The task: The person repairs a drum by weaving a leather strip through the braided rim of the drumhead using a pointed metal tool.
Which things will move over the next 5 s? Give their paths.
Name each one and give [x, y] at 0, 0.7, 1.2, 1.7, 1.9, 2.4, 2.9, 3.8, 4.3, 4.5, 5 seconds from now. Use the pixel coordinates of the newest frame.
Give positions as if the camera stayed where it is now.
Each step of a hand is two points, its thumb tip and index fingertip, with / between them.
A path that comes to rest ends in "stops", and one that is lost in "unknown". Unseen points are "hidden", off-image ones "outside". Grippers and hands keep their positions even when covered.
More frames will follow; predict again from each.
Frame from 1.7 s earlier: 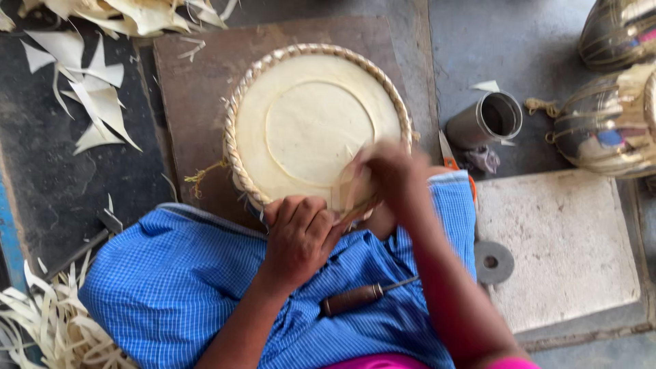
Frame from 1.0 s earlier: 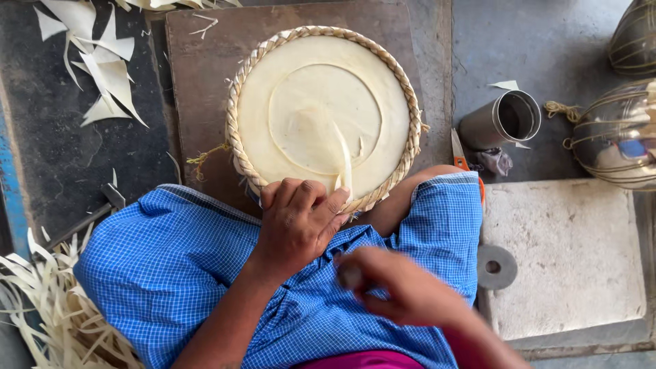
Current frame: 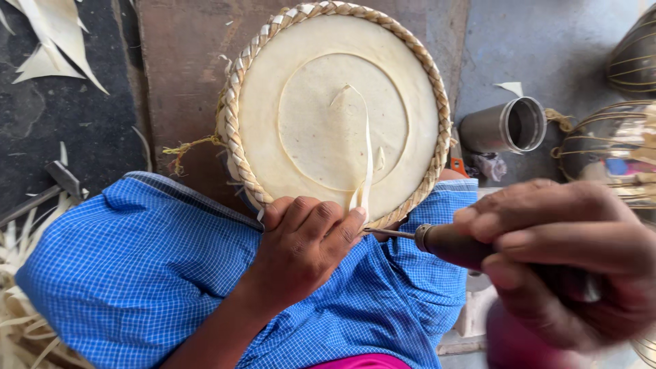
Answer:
metal drum with cream head and braided rim: [336, 117] [337, 109] [335, 107] [330, 109] [332, 106] [336, 107] [355, 115] [368, 134] stops
wooden-handled metal awl: [461, 244] [467, 272] [471, 277] [465, 282] [438, 279] [389, 264] [383, 267] [403, 293] [405, 292] [405, 292] [399, 289]
cream leather lacing strip: [368, 164] [382, 167] [382, 168] [379, 170] [378, 169] [378, 169] [378, 169] [388, 185] [386, 194] [387, 196] [382, 185]
left hand: [356, 237]/[362, 212] [352, 232]/[355, 220] [353, 235]/[353, 222] [346, 234]/[351, 220] [349, 231]/[353, 223] [363, 227]/[360, 218] [365, 229]/[366, 215] [384, 178]/[382, 171] [394, 238]/[406, 226] [399, 233]/[391, 224] [375, 199]/[363, 197]
right hand: [501, 264]/[519, 227] [502, 318]/[456, 260] [505, 327]/[461, 272] [498, 324]/[460, 270] [442, 311]/[429, 256] [389, 288]/[379, 244] [394, 289]/[374, 248] [392, 271]/[396, 230] [400, 224]/[386, 219] [394, 228]/[387, 225] [393, 253]/[402, 224]

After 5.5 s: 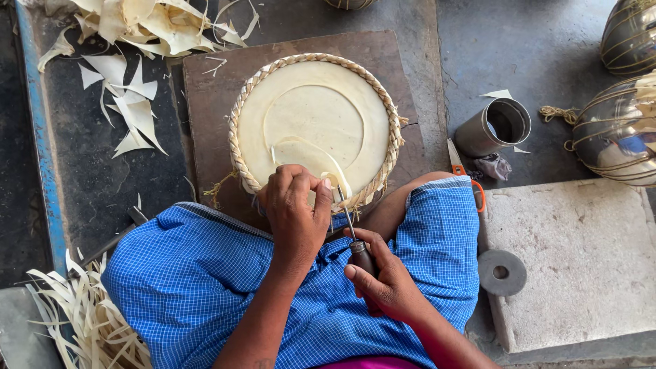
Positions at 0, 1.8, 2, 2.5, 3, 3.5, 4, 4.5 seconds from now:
metal drum with cream head and braided rim: [315, 135] [308, 131] [296, 131] [311, 144] [308, 142] [311, 149] [305, 140] [297, 139]
wooden-handled metal awl: [361, 256] [390, 261] [374, 324] [383, 327] [383, 327] [383, 327] [381, 338] [470, 200]
cream leather lacing strip: [334, 172] [331, 172] [322, 175] [333, 209] [329, 205] [334, 207] [336, 192] [336, 192]
left hand: [329, 182]/[320, 188] [341, 202]/[331, 195] [325, 208]/[320, 196] [325, 232]/[318, 217] [326, 232]/[316, 218] [329, 230]/[319, 217] [333, 223]/[324, 211] [334, 226]/[323, 215]
right hand: [346, 269]/[349, 232] [380, 298]/[377, 261] [378, 343]/[374, 320] [341, 248]/[346, 263] [336, 246]/[334, 220] [345, 234]/[347, 242] [405, 358]/[398, 329] [513, 165]/[496, 162]

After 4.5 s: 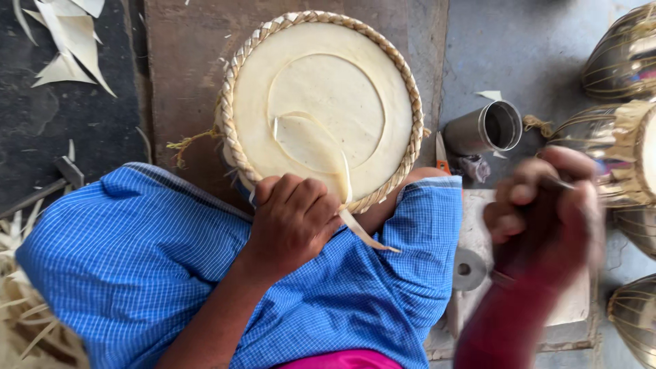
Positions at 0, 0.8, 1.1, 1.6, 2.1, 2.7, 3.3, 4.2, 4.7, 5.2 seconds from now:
metal drum with cream head and braided rim: [320, 113] [311, 104] [312, 104] [309, 106] [306, 102] [299, 97] [305, 97] [306, 97] [310, 94] [312, 92]
wooden-handled metal awl: [533, 228] [427, 164] [418, 166] [360, 155] [441, 226] [449, 248] [456, 253] [426, 263] [419, 276] [427, 269]
left hand: [343, 219]/[336, 207] [334, 205]/[333, 203] [336, 206]/[333, 204] [332, 207]/[331, 202] [334, 206]/[337, 199] [339, 203]/[342, 196] [343, 208]/[346, 198] [391, 222]/[344, 205] stops
right hand: [592, 200]/[564, 189] [495, 160]/[499, 136] [482, 164]/[491, 133] [369, 160]/[379, 144] [454, 266]/[423, 228] [453, 307]/[423, 243] [478, 308]/[434, 247] [431, 298]/[415, 252] [415, 297]/[411, 252] [412, 296]/[410, 258]

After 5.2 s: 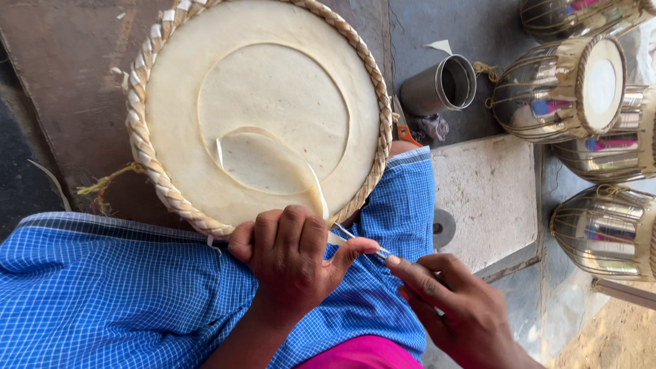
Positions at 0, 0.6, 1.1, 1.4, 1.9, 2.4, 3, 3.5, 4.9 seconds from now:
metal drum with cream head and braided rim: [260, 117] [265, 120] [254, 119] [263, 123] [285, 118] [283, 127] [292, 125] [288, 128] [288, 128]
wooden-handled metal awl: [415, 275] [411, 284] [420, 273] [416, 287] [364, 272] [349, 275] [336, 262] [337, 271] [337, 271]
cream leather lacing strip: [318, 193] [318, 193] [318, 193] [318, 193] [318, 193] [318, 193] [318, 193] [390, 261] [341, 228]
left hand: [374, 244]/[317, 233] [376, 238]/[320, 240] [374, 231]/[324, 237] [374, 233]/[327, 238] [351, 244]/[327, 238] [342, 247]/[327, 234] [365, 242]/[334, 214] [359, 242]/[375, 231] [347, 255]/[337, 256]
right hand: [403, 302]/[396, 266] [410, 305]/[396, 263] [428, 304]/[406, 260] [416, 300]/[398, 262] [377, 290]/[349, 263] [354, 296]/[341, 253] [347, 278]/[320, 253] [382, 252]/[362, 242] [374, 260]/[365, 223]

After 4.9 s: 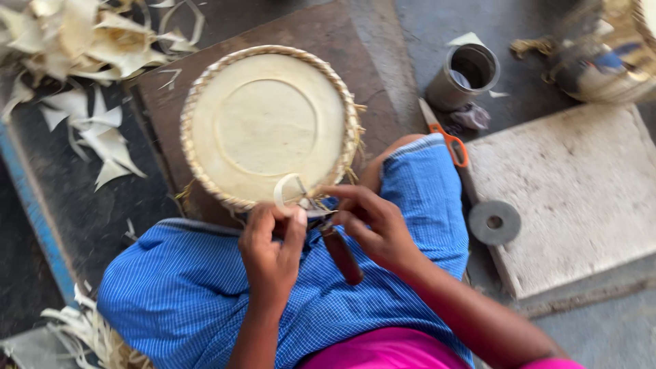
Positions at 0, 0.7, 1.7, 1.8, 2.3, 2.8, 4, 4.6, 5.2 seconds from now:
metal drum with cream head and braided rim: [271, 131] [271, 131] [271, 131] [271, 131] [271, 131] [273, 124] [259, 132] [250, 147] [250, 147]
wooden-handled metal awl: [336, 246] [332, 235] [330, 239] [329, 238] [328, 240] [339, 246] [356, 298] stops
cream leather lacing strip: [289, 191] [267, 171] [264, 174] [264, 174] [271, 171] [294, 176] [313, 212] [307, 245] [313, 240]
left hand: [300, 212]/[293, 215] [267, 184]/[255, 190] [269, 186]/[257, 191] [268, 185]/[256, 191] [283, 184]/[272, 188] [309, 199]/[300, 191] [288, 220]/[280, 212] [300, 260]/[299, 227] [376, 307]/[388, 290]
right hand: [336, 222]/[326, 191] [325, 245]/[311, 226] [322, 249]/[307, 230] [323, 249]/[307, 229] [320, 249]/[305, 230] [323, 246]/[315, 244] [358, 214]/[368, 237] [353, 316]/[347, 291] [369, 367]/[353, 362]

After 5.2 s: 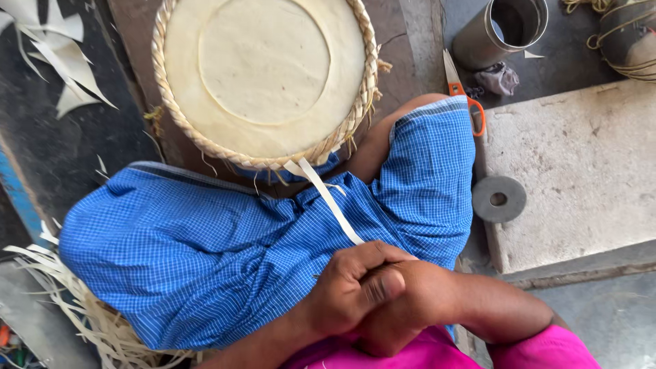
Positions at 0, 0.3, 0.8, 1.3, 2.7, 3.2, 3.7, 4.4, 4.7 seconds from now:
metal drum with cream head and braided rim: [266, 74] [266, 74] [266, 74] [266, 74] [276, 50] [252, 35] [282, 92] [265, 95] [262, 96]
wooden-handled metal awl: [369, 268] [369, 268] [369, 268] [369, 268] [369, 268] [377, 262] [381, 165] [366, 143] [358, 140]
cream leather lacing strip: [330, 201] [333, 199] [343, 194] [341, 184] [320, 168] [370, 111] outside outside outside
left hand: [401, 287]/[412, 267] [393, 293]/[399, 269] [390, 259]/[388, 263] [385, 255]/[389, 244] [306, 167]/[300, 158] [268, 98]/[252, 85] [280, 18]/[265, 49] [320, 87]/[267, 44] [326, 89]/[265, 56]
right hand: [372, 337]/[355, 328] [353, 322]/[337, 313] [345, 310]/[332, 305] [349, 309]/[338, 305] [366, 199]/[369, 222] [392, 283]/[382, 253] [400, 191]/[396, 154] [377, 171]/[372, 124] [374, 172]/[362, 121]

